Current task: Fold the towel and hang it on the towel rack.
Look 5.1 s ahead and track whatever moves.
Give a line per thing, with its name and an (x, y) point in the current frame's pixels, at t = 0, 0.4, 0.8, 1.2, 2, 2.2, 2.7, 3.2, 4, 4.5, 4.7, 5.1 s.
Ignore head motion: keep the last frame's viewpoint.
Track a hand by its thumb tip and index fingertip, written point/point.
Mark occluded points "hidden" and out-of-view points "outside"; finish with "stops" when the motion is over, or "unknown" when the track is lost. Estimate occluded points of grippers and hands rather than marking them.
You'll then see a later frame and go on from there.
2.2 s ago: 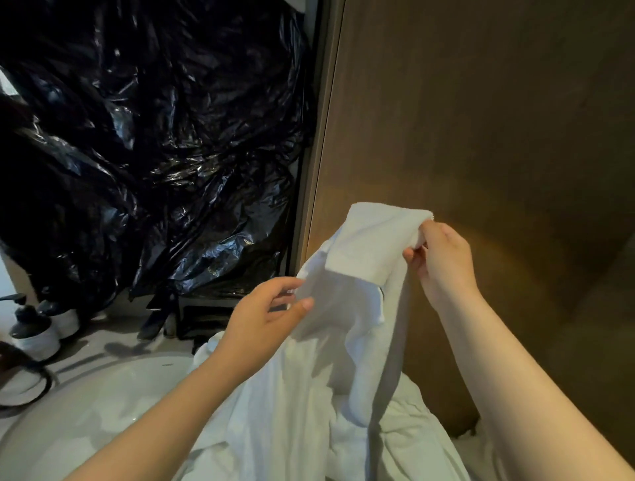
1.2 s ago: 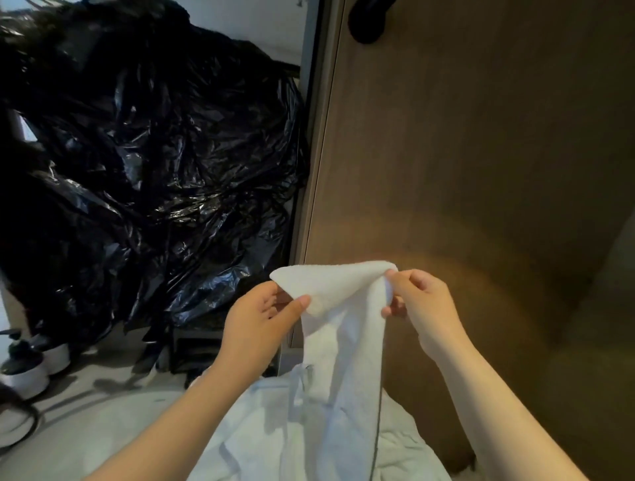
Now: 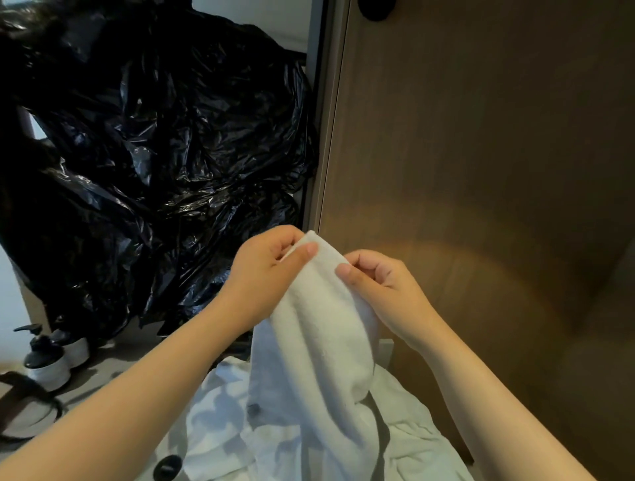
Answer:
white hand towel: (319, 362) (316, 384) (353, 372) (334, 415) (325, 410) (348, 396) (324, 434) (318, 442) (316, 438) (334, 450) (311, 445) (311, 420)
left hand: (309, 241)/(302, 259) (241, 239)/(239, 254) (251, 242)/(255, 246) (325, 315)/(325, 290) (253, 294)/(250, 304) (257, 289)/(253, 296) (311, 330)/(323, 305) (300, 322)/(300, 338) (263, 302)/(264, 297) (310, 325)/(312, 340) (292, 297)/(298, 310) (263, 285)/(265, 301)
right hand: (338, 262)/(330, 275) (390, 316)/(399, 341) (403, 236)/(403, 253) (345, 285)/(348, 305) (383, 304)/(394, 321) (375, 275)/(383, 289) (327, 324)/(326, 332) (340, 334)/(350, 353) (356, 335)/(360, 347) (337, 331)/(335, 341) (351, 352)/(382, 382) (378, 323)/(389, 344)

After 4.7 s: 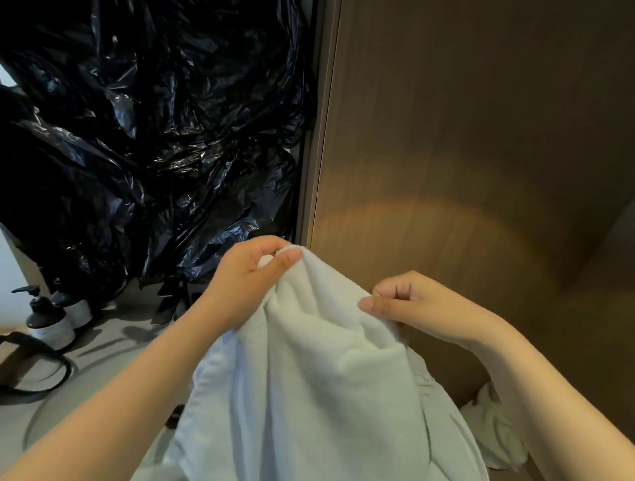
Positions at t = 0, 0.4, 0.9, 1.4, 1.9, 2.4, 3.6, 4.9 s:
white hand towel: (317, 387) (316, 366) (309, 372) (326, 368) (312, 398) (305, 410) (365, 427) (316, 390)
left hand: (294, 249)/(300, 262) (263, 238)/(267, 254) (252, 248)/(257, 260) (273, 235)/(277, 250) (287, 325)/(266, 295) (277, 338)/(263, 330) (352, 337)/(361, 333) (277, 256)/(296, 252)
right hand: (356, 300)/(386, 328) (382, 273)/(393, 294) (401, 295)/(403, 305) (411, 266)/(400, 262) (396, 318)/(391, 320) (357, 353)/(351, 320) (372, 343)/(380, 349) (375, 335)/(373, 345)

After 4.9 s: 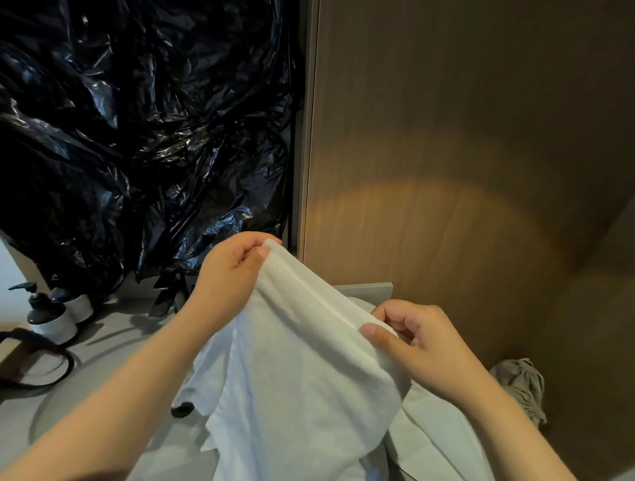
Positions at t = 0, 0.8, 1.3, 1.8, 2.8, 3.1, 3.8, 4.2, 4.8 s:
white hand towel: (303, 382) (328, 315) (343, 281) (340, 295) (353, 327) (342, 359) (333, 403) (332, 410) (337, 394)
left hand: (262, 244)/(281, 239) (214, 165)/(235, 159) (203, 133)/(218, 121) (196, 131)/(209, 116) (271, 188)/(276, 177) (341, 255)/(346, 250) (329, 322)/(332, 319) (343, 337)/(327, 355) (315, 345)/(260, 366)
right hand: (363, 324)/(362, 334) (433, 235)/(460, 264) (488, 142)/(499, 189) (472, 168)/(484, 199) (448, 240)/(460, 261) (383, 267)/(372, 254) (356, 302)/(350, 304) (367, 285)/(357, 295) (400, 247)/(398, 254)

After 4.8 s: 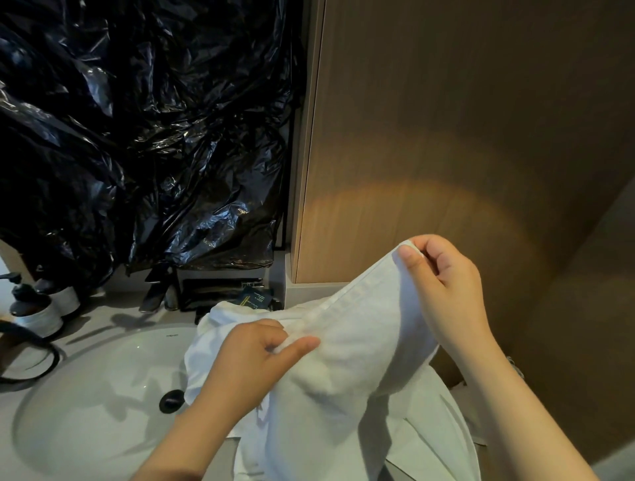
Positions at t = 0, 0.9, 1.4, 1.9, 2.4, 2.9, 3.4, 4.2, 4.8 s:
white hand towel: (337, 387) (365, 377) (349, 383) (345, 391) (343, 384) (326, 365) (309, 408) (319, 391) (319, 356)
left hand: (315, 340)/(260, 360) (279, 306)/(255, 329) (259, 318)/(254, 328) (260, 350)/(257, 347) (247, 336)/(239, 338) (220, 257)/(206, 278) (184, 236)/(183, 264) (247, 269)/(239, 283) (247, 275)/(243, 275)
right hand: (400, 245)/(398, 252) (462, 215)/(451, 228) (453, 238)/(445, 247) (461, 251)/(452, 260) (474, 240)/(462, 250) (488, 235)/(480, 242) (533, 264)/(512, 278) (449, 297)/(446, 307) (397, 277)/(394, 280)

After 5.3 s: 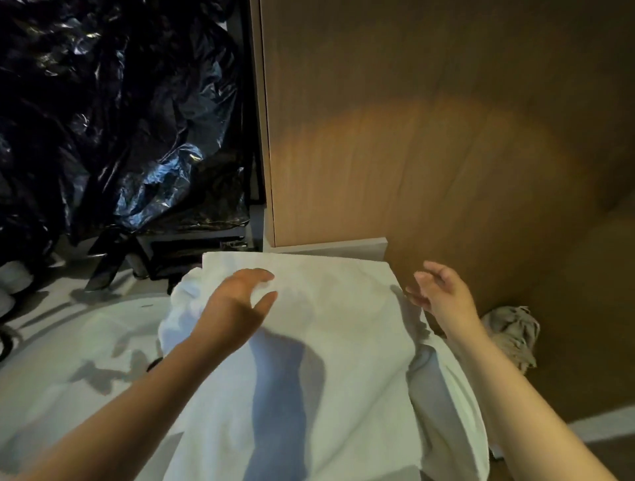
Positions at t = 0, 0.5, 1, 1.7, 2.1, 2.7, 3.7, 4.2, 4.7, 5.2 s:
white hand towel: (303, 372) (314, 381) (315, 389) (309, 367) (312, 361) (307, 378) (316, 419) (313, 429) stops
left hand: (271, 296)/(270, 278) (343, 371)/(330, 318) (334, 374)/(327, 320) (272, 275)/(260, 257) (262, 267)/(253, 272) (263, 264)/(248, 264) outside/(232, 475) outside outside outside
right hand: (419, 276)/(420, 265) (402, 422)/(409, 437) (419, 426)/(428, 414) (343, 272)/(346, 266) (338, 266)/(343, 265) (374, 263)/(381, 263) (388, 452)/(383, 437) outside/(395, 472) outside outside

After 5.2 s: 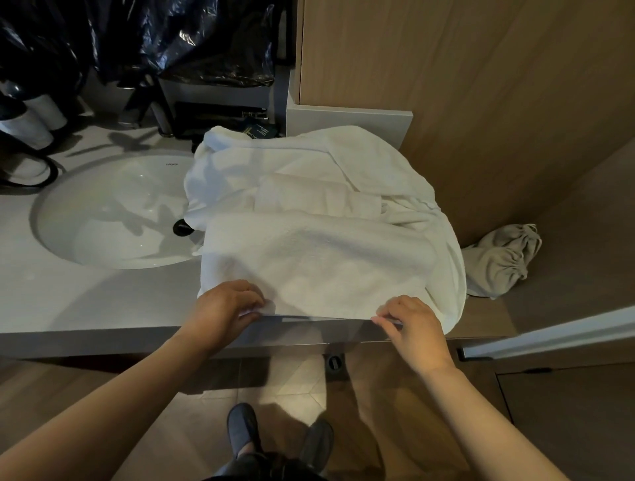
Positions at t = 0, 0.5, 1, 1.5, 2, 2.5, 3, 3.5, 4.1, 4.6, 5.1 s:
white hand towel: (317, 266) (322, 272) (322, 272) (339, 278) (339, 279) (337, 282) (332, 273) (341, 255) (378, 181) (560, 123) outside
left hand: (259, 318)/(263, 312) (301, 291)/(298, 279) (417, 248)/(407, 224) (429, 261)/(440, 244) (426, 236)/(429, 224) (436, 236)/(408, 209) (435, 234)/(407, 211) (453, 200)/(432, 194) outside outside unknown
right hand: (376, 317)/(377, 317) (406, 285)/(416, 277) (413, 307)/(421, 303) (415, 315)/(419, 326) (415, 299)/(421, 312) (419, 300)/(417, 310) (421, 307)/(427, 321) (440, 263)/(434, 259) (599, 74)/(569, 96) outside unknown

